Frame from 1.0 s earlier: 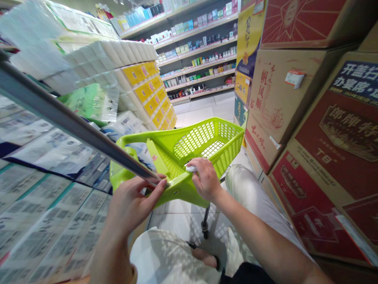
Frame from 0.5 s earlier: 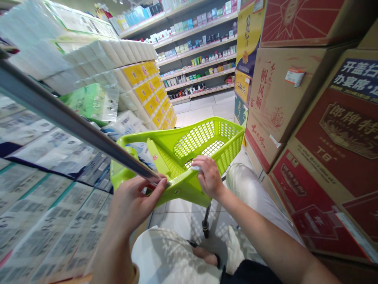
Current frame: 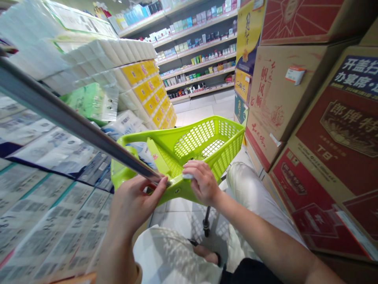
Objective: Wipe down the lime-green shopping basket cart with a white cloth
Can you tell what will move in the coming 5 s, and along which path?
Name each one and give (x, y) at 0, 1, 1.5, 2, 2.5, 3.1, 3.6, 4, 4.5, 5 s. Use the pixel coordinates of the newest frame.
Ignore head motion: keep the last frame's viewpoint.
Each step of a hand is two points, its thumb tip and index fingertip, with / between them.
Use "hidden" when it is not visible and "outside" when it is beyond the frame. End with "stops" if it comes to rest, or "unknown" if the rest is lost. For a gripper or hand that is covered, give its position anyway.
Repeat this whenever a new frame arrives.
white cloth: (188, 176) (187, 172) (203, 160) (213, 153) (193, 164) (184, 163) (198, 157) (186, 167) (176, 173) (188, 164)
left hand: (166, 180)/(164, 185) (168, 176)/(166, 182) (168, 177)/(166, 183) (165, 178)/(163, 186) (158, 179)/(156, 184) (149, 173)/(154, 179) (154, 173)/(154, 178) (156, 174)/(155, 177) (157, 174)/(155, 179) (143, 180)/(119, 177)
right hand: (193, 179)/(183, 174) (192, 177)/(183, 170) (205, 165)/(198, 160) (214, 154)/(208, 152) (196, 166)/(188, 163) (188, 164)/(180, 162) (200, 159)/(194, 157) (189, 169)/(181, 166) (178, 174)/(171, 171) (190, 165)/(183, 163)

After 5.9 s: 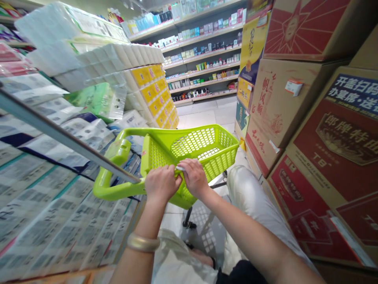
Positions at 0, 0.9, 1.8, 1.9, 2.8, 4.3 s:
white cloth: (180, 168) (209, 160) (211, 159) (196, 166) (186, 172) (193, 175)
right hand: (182, 171)/(176, 167) (211, 163)/(206, 158) (212, 163)/(207, 158) (199, 169)/(192, 164) (188, 175)/(180, 171) (195, 179)/(186, 169)

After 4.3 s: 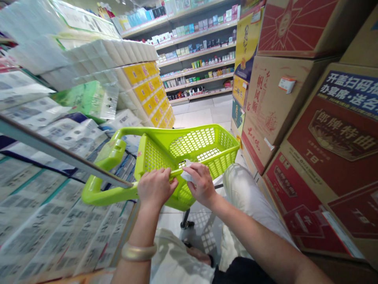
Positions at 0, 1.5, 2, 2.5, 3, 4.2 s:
lime-green shopping cart: (167, 162) (165, 158) (161, 156) (158, 153) (156, 156) (151, 161)
white cloth: (188, 175) (223, 155) (214, 162) (200, 177) (210, 173) (207, 183)
left hand: (174, 178)/(168, 179) (160, 176)/(152, 176) (189, 163)/(188, 158) (191, 160)/(187, 164) (182, 172)/(179, 175) (189, 175)/(183, 182)
right hand: (190, 179)/(181, 170) (225, 159)/(219, 153) (218, 166)/(210, 159) (205, 180)/(194, 174) (215, 177)/(205, 172) (211, 184)/(201, 183)

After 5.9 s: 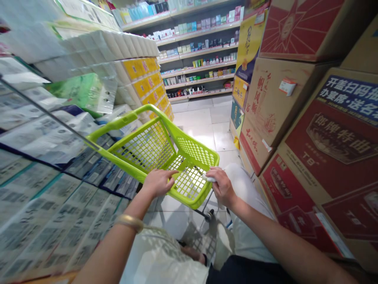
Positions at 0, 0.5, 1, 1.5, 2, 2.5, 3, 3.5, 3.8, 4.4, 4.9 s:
lime-green shopping cart: (162, 156) (166, 158) (168, 160) (166, 161) (167, 161) (169, 159) (172, 157) stops
white cloth: (210, 178) (205, 193) (210, 182) (210, 181) (203, 168) (201, 160) (204, 170) (209, 179) (205, 161) (207, 170) (210, 188)
left hand: (173, 178)/(178, 173) (181, 174)/(184, 163) (211, 198)/(206, 192) (208, 202)/(204, 193) (205, 203)/(202, 202) (205, 203)/(203, 200) (205, 204)/(201, 204) (205, 206)/(201, 206) (206, 207)/(202, 205) (208, 208)/(202, 206) (207, 211)/(204, 204)
right hand: (213, 181)/(205, 178) (209, 195)/(199, 192) (210, 185)/(202, 175) (209, 184)/(205, 174) (201, 173)/(198, 159) (200, 164)/(198, 150) (203, 175)/(203, 157) (205, 184)/(209, 164) (202, 166)/(205, 150) (204, 176)/(208, 158) (207, 194)/(211, 172)

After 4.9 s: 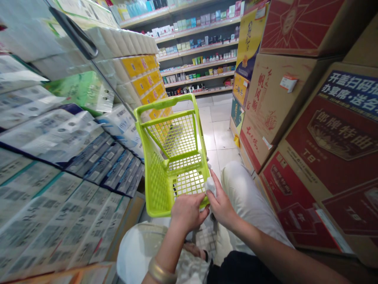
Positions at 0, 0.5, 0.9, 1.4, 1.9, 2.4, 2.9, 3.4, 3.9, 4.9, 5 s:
white cloth: (210, 185) (207, 162) (208, 162) (204, 174) (211, 178) (207, 160) (205, 161) (194, 186) (201, 174) (204, 168) (206, 154)
left hand: (208, 208)/(205, 201) (209, 209)/(204, 208) (210, 211)/(205, 210) (202, 210)/(197, 208) (204, 184)/(198, 170) (204, 190)/(197, 174) (199, 195)/(196, 175) (195, 197)/(197, 190) (197, 197)/(198, 180) (198, 197)/(198, 178) (198, 197)/(198, 176)
right hand: (207, 191)/(211, 170) (204, 168)/(207, 151) (205, 168)/(208, 150) (201, 181)/(203, 162) (210, 180)/(210, 172) (206, 162)/(206, 159) (206, 164)/(203, 164) (198, 182)/(188, 181) (203, 172)/(193, 174) (206, 168)/(196, 168) (208, 156)/(198, 155)

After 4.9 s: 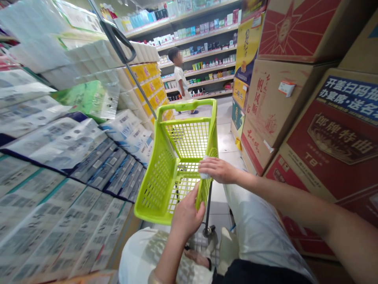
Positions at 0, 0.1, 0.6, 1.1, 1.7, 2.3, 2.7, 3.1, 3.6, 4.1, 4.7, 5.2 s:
lime-green shopping cart: (180, 162) (179, 162) (179, 162) (178, 162) (178, 162) (178, 162) (178, 160) (179, 160) (178, 161) (173, 165) stops
white cloth: (205, 174) (207, 159) (206, 161) (206, 163) (206, 157) (206, 156) (197, 173) (200, 156) (212, 152) (198, 176) (205, 161) (193, 171)
left hand: (200, 202)/(200, 183) (200, 202)/(200, 181) (201, 203)/(200, 182) (201, 203)/(200, 181) (200, 202)/(199, 181) (198, 202)/(198, 180) (189, 200)/(191, 181) (184, 197)/(185, 179) (179, 200)/(180, 183) (194, 175)/(193, 168) (197, 183)/(192, 169) (198, 183)/(194, 174)
right hand: (207, 173)/(197, 174) (209, 160)/(200, 160) (209, 161)/(199, 162) (209, 161)/(199, 163) (209, 156)/(201, 157) (208, 155)/(200, 156) (201, 172)/(191, 172) (204, 157)/(194, 155) (214, 154)/(208, 147) (201, 173)/(194, 174) (207, 158)/(200, 160) (195, 177)/(185, 175)

